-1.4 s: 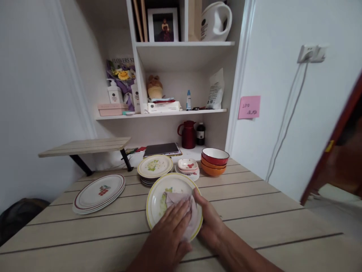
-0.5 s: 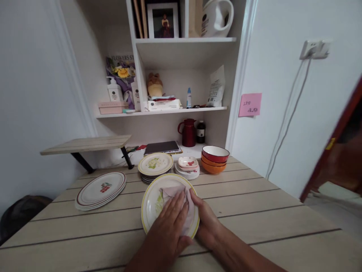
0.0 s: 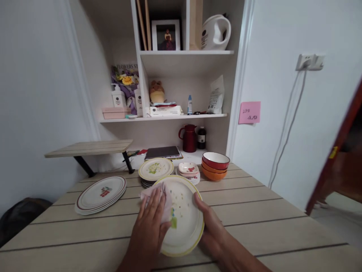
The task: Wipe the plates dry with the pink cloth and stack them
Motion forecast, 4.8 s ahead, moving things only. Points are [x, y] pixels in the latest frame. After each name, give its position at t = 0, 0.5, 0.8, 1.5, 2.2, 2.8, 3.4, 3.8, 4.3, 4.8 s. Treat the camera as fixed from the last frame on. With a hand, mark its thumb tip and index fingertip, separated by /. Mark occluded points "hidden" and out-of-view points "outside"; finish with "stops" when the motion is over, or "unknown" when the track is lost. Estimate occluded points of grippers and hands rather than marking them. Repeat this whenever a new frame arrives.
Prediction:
yellow-rimmed floral plate: [174, 215] [171, 216] [180, 203] [165, 231] [164, 231] [169, 221] [173, 213] [173, 218] [162, 240] [168, 224]
pink cloth: [157, 202] [180, 213] [172, 210] [170, 213] [171, 217] [174, 219] [173, 218] [157, 214] [165, 220] [172, 223]
left hand: [169, 221]/[168, 197] [191, 250]/[191, 215] [183, 241]/[184, 210] [184, 237]/[182, 205] [184, 239]/[183, 209] [188, 246]/[185, 213] [189, 248]/[186, 214] [167, 225]/[166, 203] [174, 233]/[172, 208] [189, 251]/[184, 217]
right hand: [193, 194]/[175, 199] [190, 196]/[172, 202] [200, 188]/[183, 191] [185, 202]/[169, 207] [185, 202]/[167, 207] [188, 199]/[170, 205] [194, 194]/[176, 198] [191, 196]/[173, 202] [181, 207]/[164, 215] [188, 200]/[170, 206]

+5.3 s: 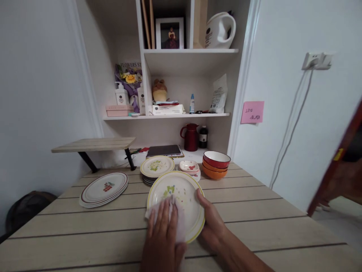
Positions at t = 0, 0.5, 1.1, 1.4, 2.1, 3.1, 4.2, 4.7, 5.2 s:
yellow-rimmed floral plate: [176, 207] [169, 218] [172, 211] [170, 213] [178, 201] [177, 206] [165, 232] [171, 219] [175, 211]
pink cloth: [167, 218] [158, 216] [172, 209] [182, 202] [169, 213] [186, 215] [168, 209] [162, 221] [163, 212]
left hand: [181, 237]/[177, 209] [164, 224]/[164, 201] [164, 219]/[166, 196] [175, 210]/[184, 187] [169, 231]/[185, 214] [201, 209]/[201, 198] [168, 214]/[173, 194] [169, 228]/[171, 204] [170, 216]/[168, 194]
right hand: [193, 191]/[175, 195] [187, 196]/[170, 201] [191, 192]/[174, 194] [193, 190]/[173, 191] [204, 183]/[181, 184] [198, 189]/[182, 188] [183, 198]/[166, 203] [189, 194]/[172, 198] [190, 193]/[177, 195]

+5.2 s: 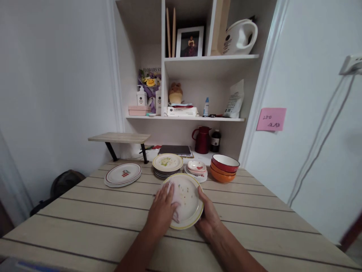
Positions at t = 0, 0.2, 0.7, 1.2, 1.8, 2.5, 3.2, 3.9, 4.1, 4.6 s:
yellow-rimmed floral plate: [180, 201] [177, 202] [178, 204] [180, 198] [179, 200] [188, 215] [182, 206] stops
pink cloth: [170, 200] [189, 212] [175, 201] [178, 196] [176, 199] [173, 203] [172, 221] [172, 207] [166, 193] [176, 213]
left hand: [176, 204]/[176, 186] [190, 223]/[198, 204] [179, 204]/[178, 187] [153, 186]/[149, 179] [167, 200]/[170, 188] [173, 200]/[180, 198] [169, 196]/[177, 194] [165, 195]/[176, 194] [165, 194]/[174, 191] [168, 194]/[179, 194]
right hand: [196, 188]/[183, 188] [195, 189]/[182, 191] [193, 189]/[180, 189] [196, 189]/[186, 187] [194, 189]/[191, 186] [182, 219]/[171, 203] [179, 226]/[171, 221] [180, 216]/[172, 210] [171, 198]/[165, 194] [187, 223]/[177, 217]

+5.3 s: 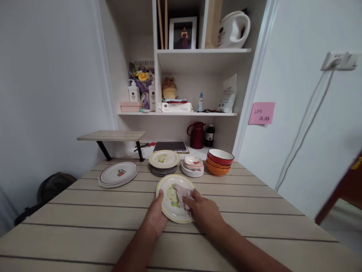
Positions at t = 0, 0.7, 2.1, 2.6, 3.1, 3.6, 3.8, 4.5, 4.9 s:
pink cloth: [184, 196] [184, 196] [187, 198] [176, 185] [169, 189] [171, 202] [169, 183] [175, 185] [178, 200]
right hand: [191, 210]/[181, 200] [190, 206]/[182, 198] [192, 209]/[183, 200] [180, 191]/[175, 184] [174, 198]/[168, 190] [176, 213]/[169, 203] [175, 194]/[169, 187] [179, 190]/[171, 182] [182, 215]/[177, 206]

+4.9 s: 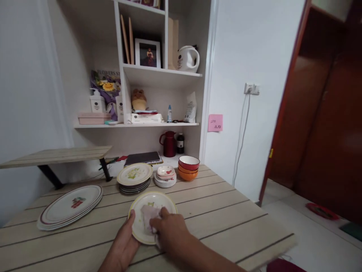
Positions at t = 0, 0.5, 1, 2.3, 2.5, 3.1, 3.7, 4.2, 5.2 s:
pink cloth: [151, 220] [155, 201] [141, 208] [146, 225] [140, 211] [142, 229] [145, 226] [158, 196] [161, 195]
right hand: [157, 236]/[151, 227] [160, 212]/[155, 207] [145, 218]/[138, 207] [155, 234]/[145, 228] [144, 216]/[136, 210] [148, 235]/[136, 229] [154, 235]/[145, 228] [164, 204]/[159, 199] [165, 200]/[160, 200]

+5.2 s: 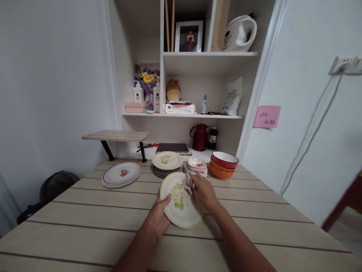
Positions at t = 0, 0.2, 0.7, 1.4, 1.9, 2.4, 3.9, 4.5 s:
yellow-rimmed floral plate: [182, 200] [173, 196] [182, 201] [185, 204] [184, 203] [183, 202] [183, 203] [184, 205]
pink cloth: [191, 182] [192, 199] [179, 182] [176, 189] [172, 208] [185, 208] [177, 213] [185, 218]
left hand: [174, 195]/[175, 186] [167, 191]/[168, 184] [171, 192]/[178, 189] [171, 190]/[181, 189] [167, 187]/[182, 189] [162, 188]/[182, 189] [166, 188]/[182, 190] [166, 189]/[183, 190]
right hand: [195, 188]/[190, 186] [197, 205]/[193, 204] [183, 192]/[176, 185] [178, 193]/[174, 186] [178, 212]/[169, 207] [192, 213]/[185, 205] [183, 219]/[177, 211] [190, 219]/[183, 213]

